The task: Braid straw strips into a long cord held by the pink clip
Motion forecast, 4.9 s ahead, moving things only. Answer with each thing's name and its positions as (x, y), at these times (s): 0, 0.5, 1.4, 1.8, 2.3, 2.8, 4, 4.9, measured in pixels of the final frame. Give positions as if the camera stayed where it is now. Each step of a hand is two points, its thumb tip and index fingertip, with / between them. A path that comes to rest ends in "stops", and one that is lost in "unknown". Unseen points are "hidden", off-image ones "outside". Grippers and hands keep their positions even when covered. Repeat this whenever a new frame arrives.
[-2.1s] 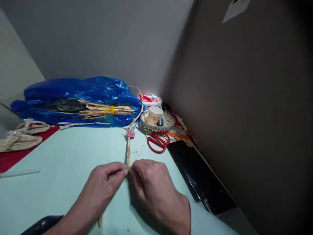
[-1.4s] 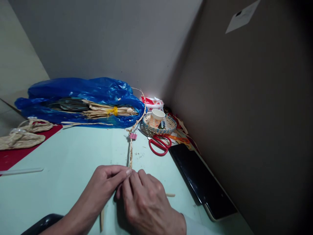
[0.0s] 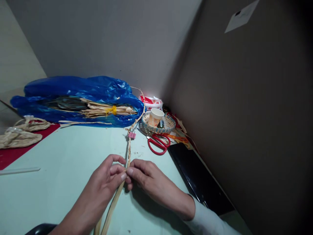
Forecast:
left hand: (129, 168)/(125, 163) (129, 177)/(127, 191) (138, 171)/(132, 177) (136, 173)/(128, 180) (130, 177)/(125, 187) (134, 174)/(130, 182) unknown
right hand: (127, 169)/(129, 185) (132, 169)/(133, 187) (130, 173)/(124, 191) (137, 180)/(133, 182) (135, 198)/(125, 194) (132, 183)/(133, 182) (130, 174)/(126, 189) (134, 178)/(131, 193)

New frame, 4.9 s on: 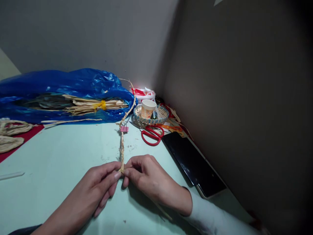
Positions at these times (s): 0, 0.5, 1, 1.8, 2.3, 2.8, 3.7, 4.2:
left hand: (129, 172)/(125, 182) (125, 170)/(121, 184) (125, 170)/(127, 175) (122, 173)/(123, 182) unknown
right hand: (127, 171)/(125, 185) (131, 174)/(136, 186) (129, 198)/(120, 192) (119, 172)/(119, 180) (123, 169)/(121, 183) (119, 175)/(121, 183) (124, 175)/(121, 181) (126, 177)/(127, 185)

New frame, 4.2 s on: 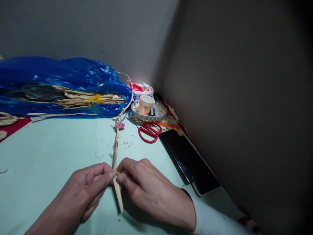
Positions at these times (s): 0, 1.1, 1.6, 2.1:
left hand: (121, 170)/(112, 187) (118, 174)/(119, 185) unknown
right hand: (122, 176)/(122, 184) (109, 176)/(114, 187) (115, 172)/(119, 191) (109, 171)/(108, 194)

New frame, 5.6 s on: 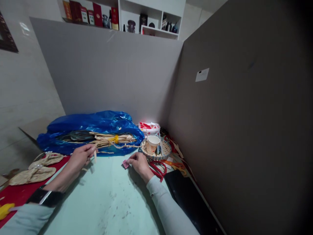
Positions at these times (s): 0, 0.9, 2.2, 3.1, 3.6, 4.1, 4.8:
braided straw cord: (115, 156) (126, 152) (125, 154) (124, 157) stops
right hand: (127, 161)/(129, 161) (128, 162)/(128, 161) (127, 162)/(128, 162) (128, 139)/(126, 142) (125, 140)/(126, 138) (126, 141)/(126, 143) (126, 139)/(125, 140)

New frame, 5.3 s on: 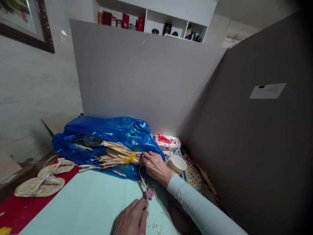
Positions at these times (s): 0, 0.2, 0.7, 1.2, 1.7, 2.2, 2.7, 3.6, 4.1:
wide straw strip: hidden hidden hidden hidden hidden (155, 152) (156, 184) (172, 205) (187, 232)
left hand: (141, 210)/(148, 216) (142, 193)/(144, 199) (125, 158)/(128, 156) (123, 160)/(127, 157) (123, 158)/(126, 154) (123, 157)/(127, 152) (170, 191)/(171, 195) (179, 207)/(171, 206) (192, 223)/(183, 219)
right hand: (145, 163)/(144, 163) (144, 165)/(141, 165) (142, 155)/(140, 153) (145, 156)/(142, 155) (140, 161)/(142, 164) (177, 168)/(177, 175) (184, 221)/(183, 228) (181, 224)/(178, 227) (185, 225)/(188, 226)

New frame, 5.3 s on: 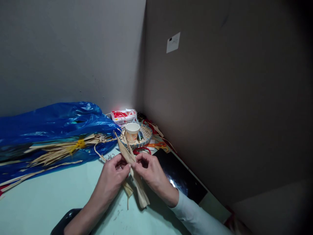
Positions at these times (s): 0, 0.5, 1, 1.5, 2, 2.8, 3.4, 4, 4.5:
wide straw strip: (133, 167) (134, 168) (144, 154) (147, 155) (133, 159) (134, 162) (134, 162) (138, 181) (133, 177)
left hand: (135, 164)/(132, 162) (129, 156)/(129, 159) (112, 149)/(106, 155) (125, 152)/(126, 152) (140, 167)/(135, 171) (131, 154)/(125, 158) (143, 160)/(139, 168) (155, 178)/(151, 189) (143, 205)/(148, 226)
right hand: (128, 166)/(134, 167) (136, 159)/(139, 163) (148, 147)/(149, 151) (147, 147)/(147, 147) (132, 162)/(134, 155) (140, 154)/(143, 160) (140, 161)/(136, 161) (132, 164)/(125, 179) (129, 170)/(131, 184)

